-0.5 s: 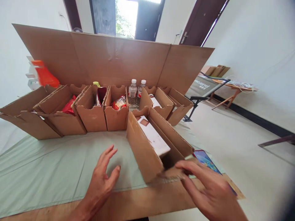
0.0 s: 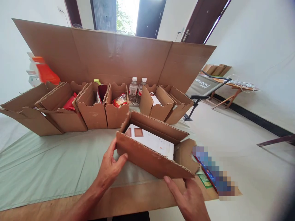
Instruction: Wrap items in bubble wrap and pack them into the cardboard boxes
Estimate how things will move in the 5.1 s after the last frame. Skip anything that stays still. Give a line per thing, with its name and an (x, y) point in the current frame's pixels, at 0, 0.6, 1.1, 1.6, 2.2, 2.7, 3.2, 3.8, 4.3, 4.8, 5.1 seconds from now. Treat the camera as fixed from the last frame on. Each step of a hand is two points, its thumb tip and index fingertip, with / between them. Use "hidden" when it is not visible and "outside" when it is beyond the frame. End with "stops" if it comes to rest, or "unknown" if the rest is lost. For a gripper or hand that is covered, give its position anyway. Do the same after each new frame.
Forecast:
cardboard bin with white carton: (154, 147) (114, 129) (108, 129) (108, 128) (108, 127) (110, 122) stops
bubble wrap strip: hidden outside outside outside outside outside outside (34, 185) (68, 183) (60, 185) (23, 182)
left hand: (124, 151)/(121, 137) (92, 144)/(89, 137) (90, 147)/(88, 139) (91, 146)/(88, 141) (89, 143)/(88, 135) (21, 156)/(24, 146) outside (84, 176)/(89, 176) (57, 161)/(39, 149) (55, 143)/(54, 128) outside/(37, 183)
right hand: (167, 174)/(171, 163) (137, 142)/(139, 119) (112, 148)/(112, 122) (127, 148)/(131, 137) (124, 147)/(128, 136) unknown

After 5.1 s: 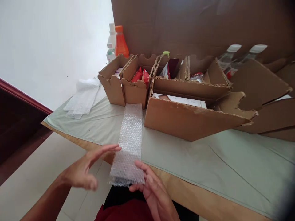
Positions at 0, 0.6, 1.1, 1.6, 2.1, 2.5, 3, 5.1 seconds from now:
bubble wrap strip: (130, 144) (131, 129) (126, 134) (128, 137) (127, 134) (129, 141) (129, 154) (220, 114)
left hand: (111, 168)/(119, 142) (121, 141)/(122, 127) (118, 150)/(122, 138) (118, 153)/(122, 141) (119, 145)/(120, 135) (120, 137)/(120, 131) (126, 156)/(120, 138) unknown
right hand: (147, 171)/(135, 161) (138, 159)/(129, 148) (137, 149)/(132, 146) (134, 150)/(128, 148) (134, 147)/(128, 143) (133, 149)/(130, 141) (139, 161)/(133, 152) unknown

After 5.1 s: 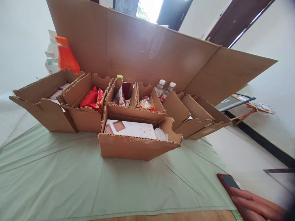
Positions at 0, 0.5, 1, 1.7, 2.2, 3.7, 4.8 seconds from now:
cardboard bin with white carton: (136, 135) (136, 135) (136, 135) (126, 176) (198, 175) (182, 136) (176, 112)
cardboard bin with rice cracker bag: (148, 99) (148, 99) (148, 99) (148, 99) (148, 99) (148, 99) (146, 109)

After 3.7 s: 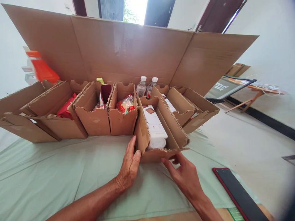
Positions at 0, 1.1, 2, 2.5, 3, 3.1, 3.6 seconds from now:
cardboard bin with white carton: (157, 130) (144, 106) stops
cardboard bin with rice cracker bag: (123, 109) (123, 108) (167, 190) (126, 139) (128, 139) (128, 138) (141, 154)
left hand: (138, 150)/(135, 136) (142, 163)/(140, 144) (110, 214)/(107, 173) (98, 161)/(95, 142) (100, 161)/(98, 151) (100, 163)/(99, 154) (92, 179)/(93, 164)
right hand: (162, 155)/(167, 159) (126, 117)/(125, 111) unknown

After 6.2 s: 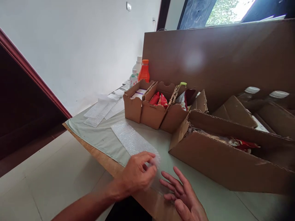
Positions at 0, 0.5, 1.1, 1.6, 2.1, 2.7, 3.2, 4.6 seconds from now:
bubble wrap strip: (136, 144) (186, 189) (219, 212) (161, 189) (158, 169) (158, 172) (155, 172) (163, 192)
left hand: (153, 166)/(157, 167) (137, 154)/(139, 147) (140, 152)/(142, 147) (133, 142)/(139, 131) (141, 178)/(145, 163) (140, 186)/(147, 176) (141, 187)/(149, 178) (157, 191)/(149, 165)

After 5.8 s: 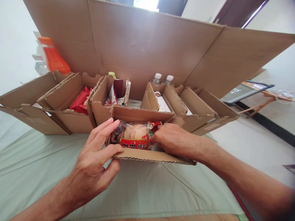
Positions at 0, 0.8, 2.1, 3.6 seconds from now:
cardboard bin with rice cracker bag: (145, 138) (128, 170) (157, 146) (139, 108)
bubble wrap strip: (157, 146) (154, 179) hidden hidden
left hand: (114, 152)/(125, 151) (89, 191)/(87, 165) (153, 191)/(134, 149) (124, 149)/(125, 138)
right hand: (150, 138)/(155, 143) (160, 190)/(156, 174) (173, 176)/(172, 171) (146, 150)/(142, 143)

